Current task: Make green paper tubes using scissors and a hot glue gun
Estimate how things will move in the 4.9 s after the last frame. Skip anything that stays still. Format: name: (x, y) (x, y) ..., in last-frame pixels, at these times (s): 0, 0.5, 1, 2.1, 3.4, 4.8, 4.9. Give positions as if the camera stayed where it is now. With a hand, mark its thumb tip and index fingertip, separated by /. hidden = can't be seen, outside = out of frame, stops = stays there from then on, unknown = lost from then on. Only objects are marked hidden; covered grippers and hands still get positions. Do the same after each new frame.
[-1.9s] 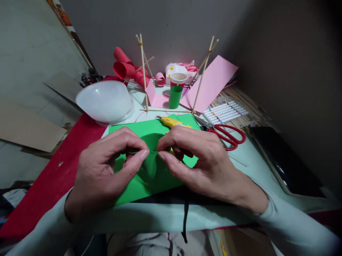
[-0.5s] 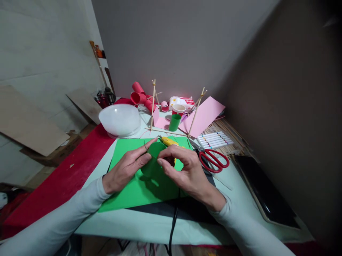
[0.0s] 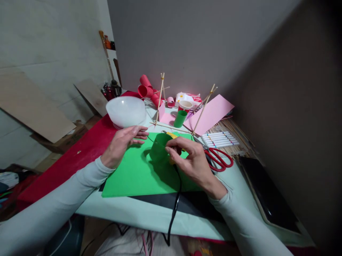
wide green paper tube: (160, 149) (159, 171) (160, 177) (155, 175) (158, 169) (160, 158) (159, 158)
left hand: (143, 127)/(149, 130) (151, 146)/(157, 147) (152, 153)/(150, 157) (156, 155)/(152, 157) (153, 154)/(147, 155) (151, 156)/(151, 160) (152, 156)/(151, 159)
right hand: (167, 149)/(167, 152) (169, 148)/(169, 152) (167, 148)/(164, 150) (163, 160)/(159, 158) (166, 157)/(167, 154) (169, 156)/(169, 161) (168, 156)/(169, 162)

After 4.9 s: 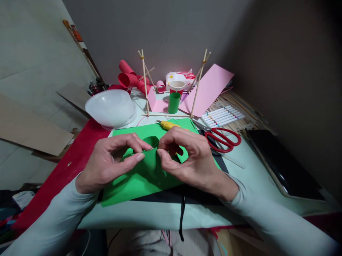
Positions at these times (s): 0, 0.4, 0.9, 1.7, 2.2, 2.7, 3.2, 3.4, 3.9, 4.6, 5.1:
wide green paper tube: (152, 155) (150, 163) (124, 154) (139, 132) (136, 122) (140, 130) (148, 130) stops
small green paper rectangle: hidden hidden hidden hidden hidden (156, 143) (163, 155) (160, 171) (152, 175) stops
red-handled scissors: (216, 137) (216, 137) (216, 137) (216, 137) (216, 137) (216, 137) (216, 137) (216, 137) (216, 137) (222, 132) hidden
left hand: (143, 154)/(142, 159) (136, 152)/(131, 155) (121, 156)/(127, 158) (132, 136)/(137, 140) (126, 131)/(134, 131) (133, 135)/(138, 136) (137, 136)/(146, 130) (158, 146)/(153, 136) (165, 155)/(159, 148) (165, 155)/(159, 153) (165, 148)/(164, 143)
right hand: (161, 151)/(163, 158) (178, 134)/(185, 144) (160, 254)/(155, 246) (146, 169)/(146, 170) (151, 181)/(153, 185) (172, 143)/(169, 145) (170, 138)/(182, 148) (165, 147)/(176, 156) (203, 138)/(205, 137) (217, 137)/(219, 133) (229, 141)/(219, 120)

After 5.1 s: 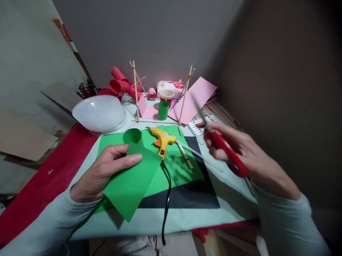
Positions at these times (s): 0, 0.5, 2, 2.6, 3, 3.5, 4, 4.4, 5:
small green paper rectangle: (134, 181) (135, 181) (135, 182) (134, 182) (134, 185) (137, 186) (141, 188) (140, 189) (130, 196)
red-handled scissors: (218, 141) (199, 187) (199, 185) (191, 182) (191, 182) (189, 184) (186, 184) (186, 184) (190, 185)
left hand: (148, 156)/(149, 151) (149, 158)/(149, 152) (150, 159)/(149, 154) (154, 157)/(151, 155) (154, 160)/(151, 157) (153, 164)/(153, 164) (159, 167)/(153, 172) (161, 168)/(156, 172) (150, 182)/(141, 186)
right hand: (204, 150)/(199, 130) (179, 212)/(175, 177) (176, 197)/(176, 180) (178, 184)/(180, 186) (171, 200)/(174, 178) (172, 187)/(175, 180) (170, 192)/(175, 181) (172, 185)/(182, 187) (172, 188)/(186, 185)

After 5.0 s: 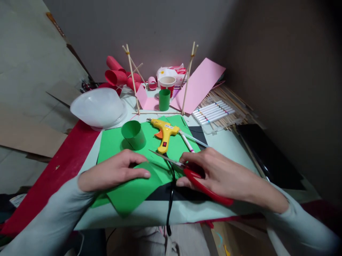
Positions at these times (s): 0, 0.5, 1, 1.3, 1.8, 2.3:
small green paper rectangle: (132, 189) (104, 153) (101, 150) (101, 150) hidden hidden
red-handled scissors: (193, 178) (202, 157) (189, 155) (189, 158) (213, 129) (213, 128)
left hand: (152, 174)/(142, 179) (118, 140)/(116, 134) (152, 144)/(155, 137) (159, 150)/(161, 149) (132, 139)/(131, 128) (131, 147)/(130, 146)
right hand: (175, 180)/(191, 177) (186, 158)/(191, 153) (190, 157)/(188, 154) (193, 158)/(188, 154) (218, 132)/(218, 130) (215, 128)/(220, 125)

